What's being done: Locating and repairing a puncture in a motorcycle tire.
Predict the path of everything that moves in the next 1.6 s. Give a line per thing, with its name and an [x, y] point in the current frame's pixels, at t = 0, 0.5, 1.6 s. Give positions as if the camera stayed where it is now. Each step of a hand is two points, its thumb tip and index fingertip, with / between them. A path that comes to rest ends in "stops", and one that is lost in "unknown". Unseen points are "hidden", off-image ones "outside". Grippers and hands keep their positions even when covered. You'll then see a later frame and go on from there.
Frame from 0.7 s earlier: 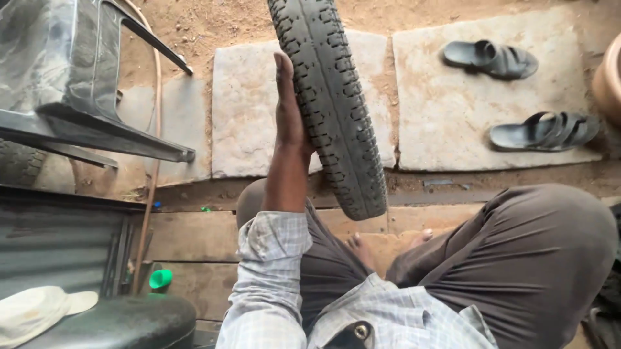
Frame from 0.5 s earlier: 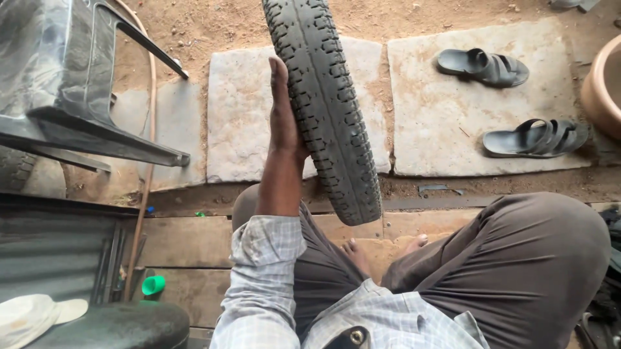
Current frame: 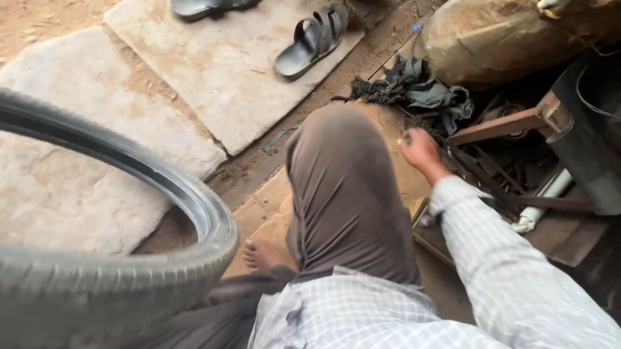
black motorcycle tire: [97, 228] [173, 146] hidden
dark dirty rag: [380, 93] [476, 181] [329, 110]
left hand: [129, 152]/[123, 142] [122, 197]/[125, 191] unknown
right hand: [402, 140]/[413, 132] [465, 198]/[485, 195] [314, 120]/[312, 107]

